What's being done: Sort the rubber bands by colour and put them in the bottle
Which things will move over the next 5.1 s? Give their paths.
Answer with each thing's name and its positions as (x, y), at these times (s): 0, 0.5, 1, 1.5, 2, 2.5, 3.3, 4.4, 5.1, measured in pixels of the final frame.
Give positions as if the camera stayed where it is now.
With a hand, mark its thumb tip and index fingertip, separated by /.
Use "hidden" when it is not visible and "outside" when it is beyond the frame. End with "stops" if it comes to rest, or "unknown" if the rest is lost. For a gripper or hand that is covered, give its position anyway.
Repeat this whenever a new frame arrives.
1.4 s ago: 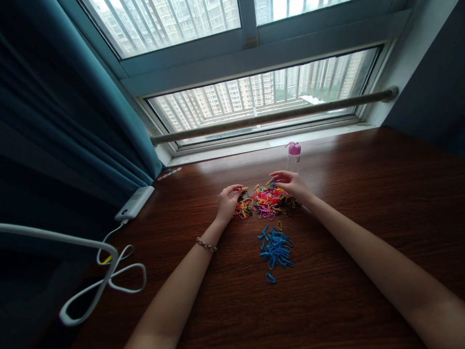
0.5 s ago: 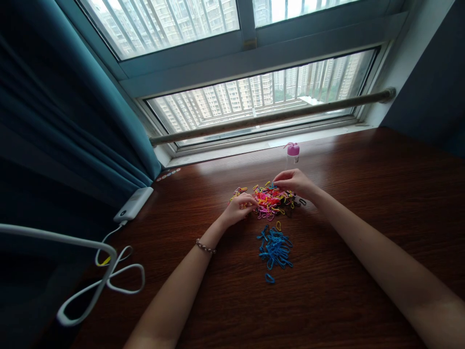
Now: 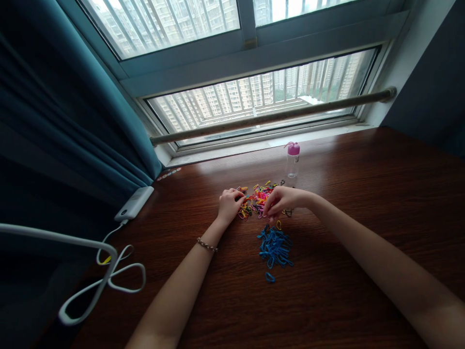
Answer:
left hand: (245, 197)/(245, 198) (246, 198)/(246, 198) (246, 199)/(246, 199) (247, 199)/(247, 196) (255, 199)/(255, 198) (276, 237)/(277, 234) (251, 195)/(253, 188) (258, 202)/(263, 195) (259, 202)/(261, 190)
right hand: (269, 217)/(264, 219) (269, 226)/(265, 228) (281, 186)/(277, 188) (278, 185)/(272, 185) (281, 186)/(270, 186) (279, 185)/(273, 184) (273, 185)/(272, 180) (271, 208)/(268, 208) (281, 182)/(277, 183)

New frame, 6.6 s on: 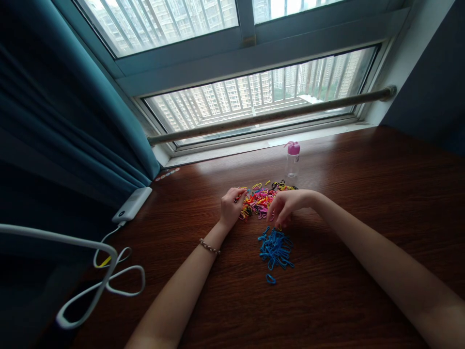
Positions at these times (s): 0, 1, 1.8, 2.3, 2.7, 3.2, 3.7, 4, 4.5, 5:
left hand: (246, 194)/(248, 193) (261, 202)/(261, 193) (249, 194)/(251, 192) (253, 197)/(253, 196) (255, 203)/(256, 200) (275, 231)/(281, 229) (240, 191)/(236, 184) (250, 201)/(248, 190) (243, 195)/(244, 191) (252, 200)/(255, 199)
right hand: (279, 223)/(269, 220) (278, 197)/(277, 197) (274, 191)/(265, 192) (273, 198)/(259, 197) (275, 191)/(261, 189) (279, 187)/(270, 186) (270, 210)/(264, 211) (265, 206)/(262, 204) (273, 179)/(274, 176) (265, 199)/(263, 199)

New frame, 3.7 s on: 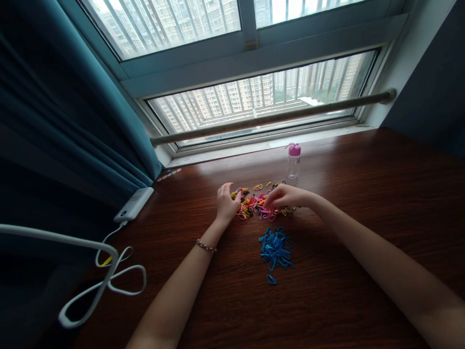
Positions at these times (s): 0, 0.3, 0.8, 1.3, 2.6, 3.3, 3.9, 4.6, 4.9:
pile of multicoloured rubber bands: (259, 205) (260, 203) (267, 200) (260, 204) (258, 205) (258, 203) (261, 199) (268, 202) (267, 201)
left hand: (240, 192)/(237, 185) (250, 201)/(249, 191) (244, 196)/(245, 191) (253, 201)/(255, 200) (243, 192)/(243, 188) (241, 192)/(242, 187) (282, 235)/(283, 230) (255, 199)/(260, 189) (263, 208)/(272, 199)
right hand: (271, 210)/(264, 212) (266, 207)/(262, 205) (274, 180)/(275, 177) (266, 200)/(264, 200) (267, 193)/(265, 192) (275, 216)/(269, 216) (272, 195)/(270, 189) (269, 190)/(262, 181) (279, 199)/(277, 199)

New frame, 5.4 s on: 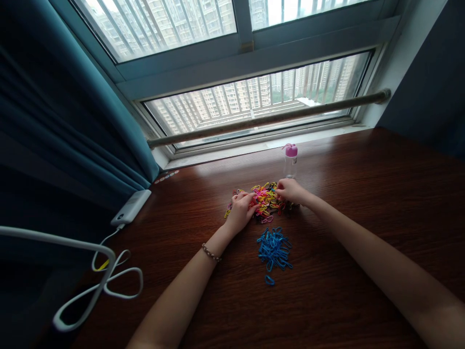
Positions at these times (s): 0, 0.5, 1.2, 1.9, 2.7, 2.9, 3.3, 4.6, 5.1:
pile of multicoloured rubber bands: (264, 202) (263, 201) (257, 201) (259, 203) (256, 203) (258, 203) (258, 203) (256, 205) (253, 205)
left hand: (258, 206)/(258, 196) (252, 203)/(255, 196) (245, 194)/(246, 193) (251, 204)/(249, 201) (246, 198)/(245, 194) (240, 191)/(240, 188) (232, 187)/(234, 186) (233, 193)/(232, 185) (234, 197)/(234, 191)
right hand: (276, 192)/(276, 195) (274, 196)/(272, 191) (264, 221)/(263, 226) (270, 187)/(275, 196) (265, 194)/(264, 194) (268, 184)/(270, 183) (271, 175)/(270, 175) (267, 189)/(263, 190) (270, 210)/(265, 194)

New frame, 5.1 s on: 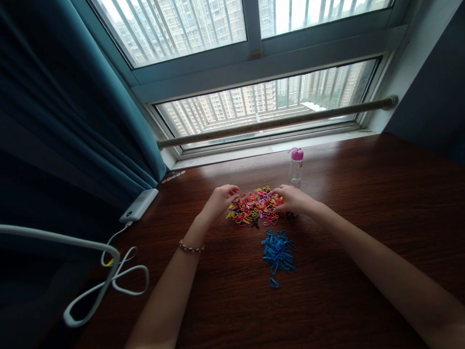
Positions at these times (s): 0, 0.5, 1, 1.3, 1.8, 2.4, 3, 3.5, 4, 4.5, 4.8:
pile of multicoloured rubber bands: (259, 207) (258, 205) (263, 204) (263, 205) (263, 206) (260, 205) (262, 206) (263, 206) (262, 204) (257, 197) (254, 199)
left hand: (240, 199)/(240, 193) (247, 212)/(244, 209) (241, 194)/(242, 189) (242, 196)/(243, 188) (252, 206)/(252, 194) (246, 206)/(252, 199) (238, 193)/(239, 186) (240, 221)/(238, 191) (257, 223)/(248, 195) (252, 204)/(249, 189) (254, 219)/(241, 194)
right hand: (275, 212)/(270, 197) (279, 202)/(274, 201) (278, 187)/(276, 184) (281, 189)/(276, 187) (273, 196)/(270, 198) (268, 203)/(265, 203) (276, 183)/(273, 182) (286, 204)/(276, 195) (277, 222)/(273, 192) (263, 212)/(259, 188) (263, 217)/(261, 191)

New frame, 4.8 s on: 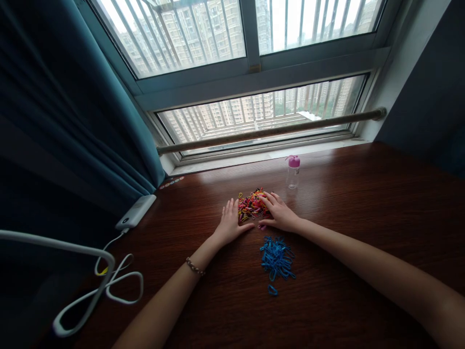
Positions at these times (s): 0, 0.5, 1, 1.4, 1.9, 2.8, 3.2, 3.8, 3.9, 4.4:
left hand: (252, 225)/(240, 200) (257, 206)/(254, 192) (257, 227)/(248, 200) (254, 208)/(247, 191) (251, 221)/(247, 206) (278, 312)/(273, 247) (276, 269)/(278, 244) (268, 257)/(270, 243) (267, 257)/(269, 242) (266, 272)/(266, 260)
right hand: (261, 224)/(259, 197) (260, 193)/(255, 195) (263, 226)/(262, 196) (254, 210)/(251, 194) (272, 215)/(262, 204) (280, 285)/(265, 262) (284, 267)/(272, 261) (286, 264)/(276, 254) (285, 265)/(276, 250) (286, 271)/(278, 257)

